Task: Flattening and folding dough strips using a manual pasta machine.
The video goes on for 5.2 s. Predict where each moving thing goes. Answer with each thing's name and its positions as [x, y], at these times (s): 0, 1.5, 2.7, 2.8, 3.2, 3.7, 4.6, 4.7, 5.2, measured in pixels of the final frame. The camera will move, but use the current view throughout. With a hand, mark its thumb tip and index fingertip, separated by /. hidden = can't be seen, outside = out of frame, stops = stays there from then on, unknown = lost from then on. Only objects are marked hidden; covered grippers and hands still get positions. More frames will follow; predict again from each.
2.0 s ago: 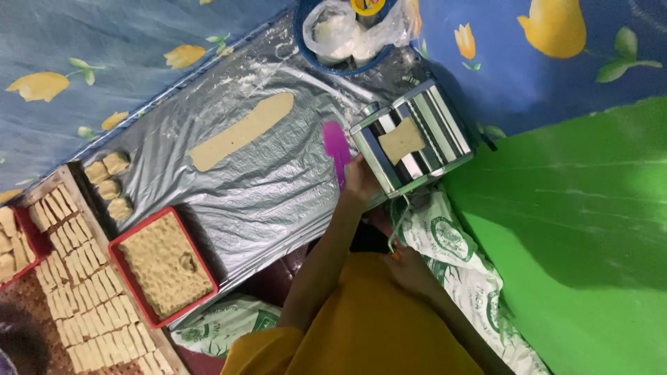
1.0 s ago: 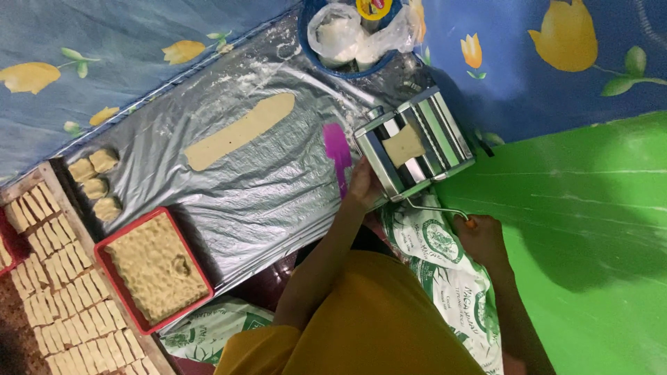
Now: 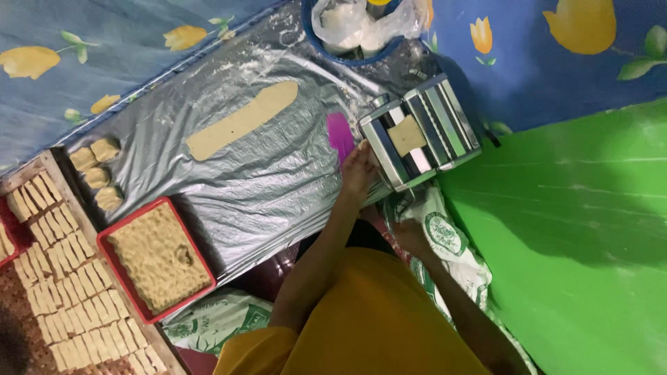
metal crank with orange handle: [401, 219] [444, 193] [465, 219] [474, 209] [439, 198] [392, 233] [472, 205] stops
flat dough strip: [405, 136] [361, 154] [350, 161] [350, 165] [351, 162] [350, 163] [348, 165] [350, 167] [342, 174]
left hand: [368, 142]/[371, 144] [344, 159]/[345, 158] [322, 174]/[325, 170] [321, 177]/[325, 173] [322, 175]/[327, 174] [322, 175]/[327, 171] [317, 181]/[317, 178] [315, 181]/[315, 180] [297, 186]/[300, 186]
right hand: [392, 225]/[401, 242] [437, 207]/[443, 213] [451, 223]/[470, 241] [461, 214]/[477, 230] [435, 210]/[443, 220] [382, 240]/[398, 257] [426, 212]/[435, 209] [395, 204]/[398, 203] [383, 157]/[385, 148]

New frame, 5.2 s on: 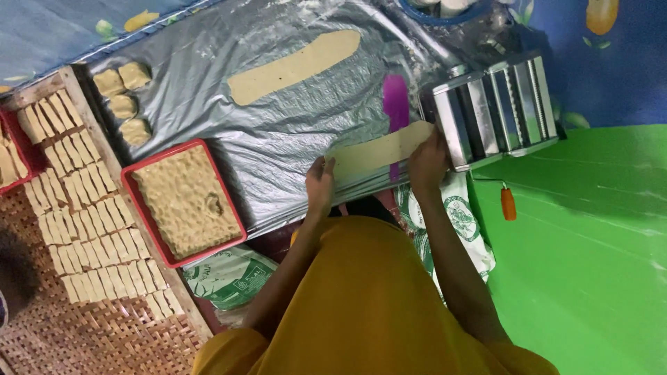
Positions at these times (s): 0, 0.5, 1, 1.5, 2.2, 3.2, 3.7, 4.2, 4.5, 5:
flat dough strip: [379, 151] [374, 152] [336, 153] [284, 114] [301, 105] [304, 106] [305, 103] [303, 104] [297, 108] [297, 108]
left hand: [333, 157]/[332, 157] [330, 159]/[331, 159] [312, 153]/[318, 157] [256, 130]/[261, 130] [253, 121]/[255, 122] [254, 118]/[255, 118] [252, 122]/[251, 119] [249, 129]/[247, 125] [241, 135]/[237, 131] [244, 166]/[240, 167]
right hand: [429, 139]/[431, 130] [433, 134]/[435, 136] [396, 139]/[393, 134] [344, 79]/[340, 76] [347, 84]/[358, 91] [353, 83]/[363, 85] [364, 82]/[371, 80] [373, 83]/[374, 79] [372, 81]/[374, 78] [308, 118]/[301, 110]

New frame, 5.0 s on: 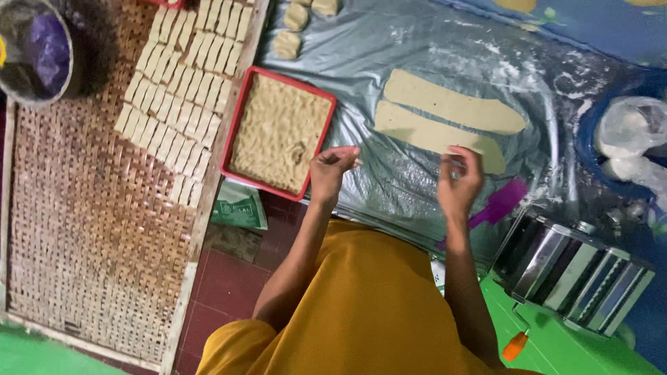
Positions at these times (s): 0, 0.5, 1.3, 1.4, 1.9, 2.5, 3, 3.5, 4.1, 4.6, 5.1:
folded lump of dough: [325, 5] [325, 5] [325, 5] [325, 5] [325, 5] outside [336, 3] [341, 84] [323, 155] [350, 161] [418, 165]
left hand: [359, 151]/[353, 147] [290, 152]/[288, 146] [294, 162]/[293, 152] [294, 164]/[290, 148] [293, 165]/[295, 145] [301, 166]/[300, 152] [303, 165]/[303, 154] [301, 157]/[295, 138] [321, 158]/[319, 145] [349, 169]/[348, 151] [416, 172]/[415, 160]
right hand: [446, 159]/[450, 149] [361, 177]/[358, 172] [325, 195]/[322, 190] [324, 195]/[322, 191] [318, 140]/[314, 136] [323, 17]/outside [332, 14]/outside [332, 96]/[341, 79] [317, 169]/[319, 151] [353, 174]/[356, 162] [420, 181]/[431, 167]

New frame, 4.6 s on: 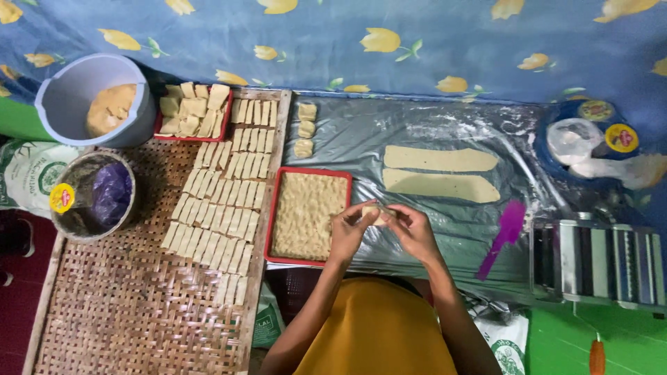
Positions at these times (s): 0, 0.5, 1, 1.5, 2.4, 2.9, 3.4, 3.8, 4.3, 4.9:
folded lump of dough: [375, 214] [432, 204] [462, 196] [458, 193] [470, 180] [471, 161] [464, 170] [462, 170] [465, 163] [461, 166]
left hand: [381, 212]/[375, 200] [433, 203]/[428, 196] [478, 202]/[463, 185] [476, 196]/[464, 180] [490, 179]/[479, 177] [484, 154]/[481, 156] [476, 160]/[471, 166] [489, 174]/[476, 165] [479, 160]/[474, 158] [471, 160]/[474, 162]
right hand: [384, 218]/[383, 209] [438, 209]/[442, 198] [469, 203]/[474, 195] [467, 211]/[476, 194] [478, 186]/[483, 173] [484, 158]/[473, 173] [490, 160]/[477, 177] [485, 161]/[479, 176] [474, 172]/[479, 175] [483, 178]/[486, 159]

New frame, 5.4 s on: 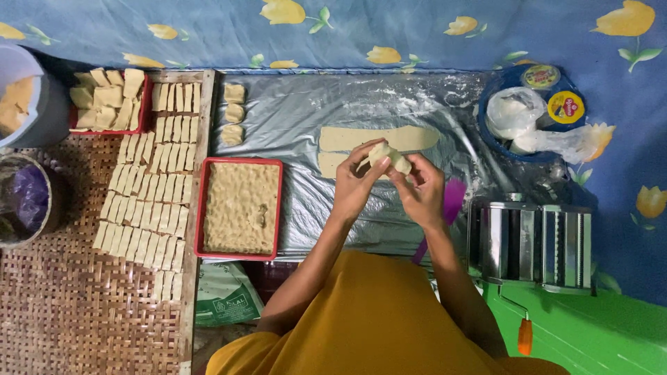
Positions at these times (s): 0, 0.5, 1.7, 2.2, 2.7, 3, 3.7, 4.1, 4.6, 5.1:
folded lump of dough: [389, 158] [389, 168] [392, 164] [388, 162] [388, 166] [388, 168] [384, 177] [386, 180] [383, 173] [383, 170]
left hand: [391, 160]/[388, 143] [382, 159]/[386, 163] [396, 172]/[389, 166] [391, 166]/[388, 169] [400, 177]/[390, 170] [391, 175]/[387, 178] [387, 169]/[379, 155] [383, 170]/[383, 153] [385, 166]/[381, 154] [385, 170]/[376, 152]
right hand: [391, 172]/[396, 166] [403, 160]/[392, 175] [390, 158]/[391, 161] [387, 158]/[387, 152] [389, 155]/[388, 156] [391, 154]/[390, 153] [388, 166]/[385, 153] [398, 162]/[388, 160] [387, 169]/[390, 149] [388, 166]/[389, 157]

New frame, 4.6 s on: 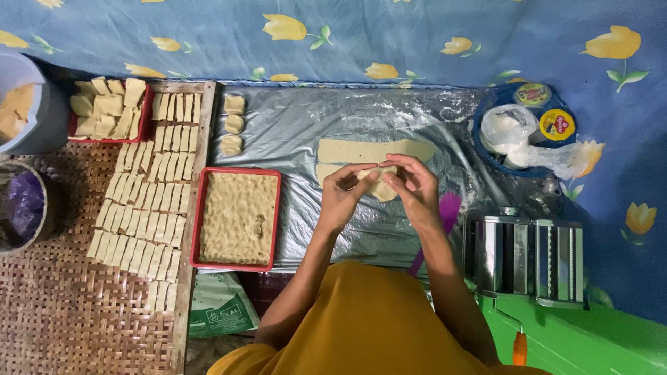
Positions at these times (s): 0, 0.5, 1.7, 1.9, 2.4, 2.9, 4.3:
left hand: [381, 174]/[378, 162] [381, 178]/[373, 160] [374, 172]/[376, 170] [361, 174]/[370, 173] [380, 181]/[370, 158] [380, 177]/[372, 163] [380, 174]/[376, 170]
right hand: [383, 177]/[386, 157] [384, 175]/[385, 165] [380, 178]/[380, 161] [385, 184]/[377, 170] [384, 182]/[387, 159] [384, 177]/[385, 168] [379, 174]/[387, 160]

